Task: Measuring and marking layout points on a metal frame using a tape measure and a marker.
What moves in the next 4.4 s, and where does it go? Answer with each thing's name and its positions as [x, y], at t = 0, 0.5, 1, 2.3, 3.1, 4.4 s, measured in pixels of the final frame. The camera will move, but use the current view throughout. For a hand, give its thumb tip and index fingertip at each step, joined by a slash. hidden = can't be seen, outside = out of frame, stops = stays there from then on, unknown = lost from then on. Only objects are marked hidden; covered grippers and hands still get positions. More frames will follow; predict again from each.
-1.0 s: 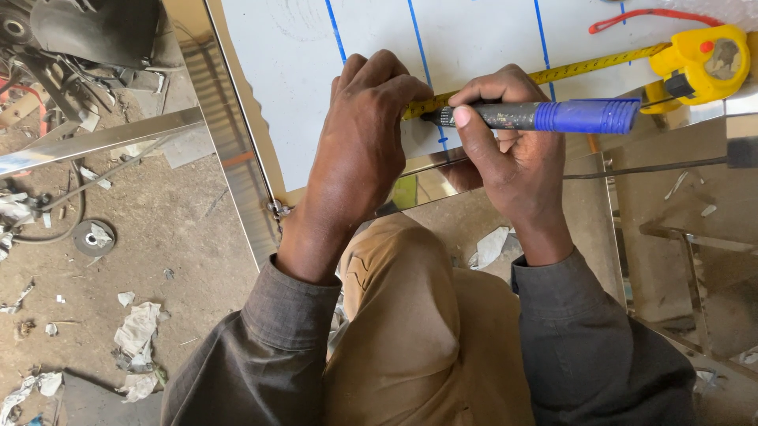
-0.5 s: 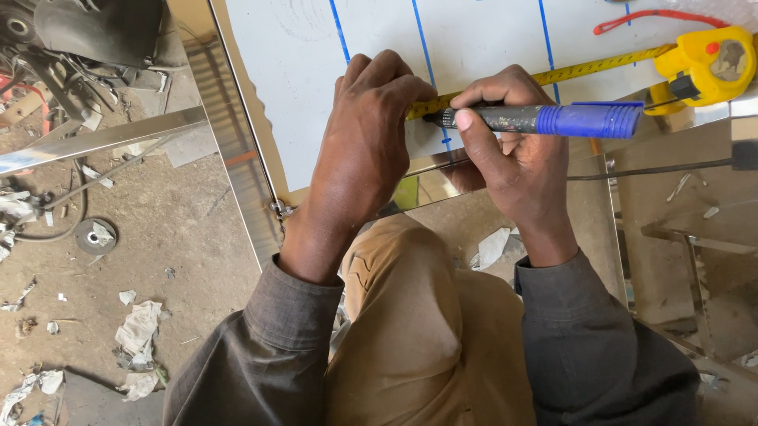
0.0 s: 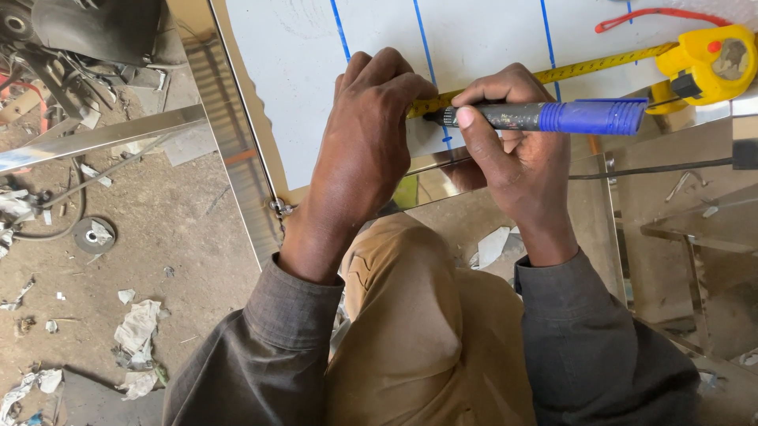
blue-capped marker: [538, 117] [541, 113] [540, 111] outside outside outside
yellow tape measure: [708, 65] [709, 64] [708, 63] [755, 47] outside outside
left hand: [409, 100]/[439, 92] [405, 100]/[438, 93] [408, 96]/[438, 93] [405, 92]/[444, 97] outside outside
right hand: [464, 107]/[459, 106] [466, 104]/[460, 103] [466, 105]/[462, 104] [733, 49]/outside outside outside

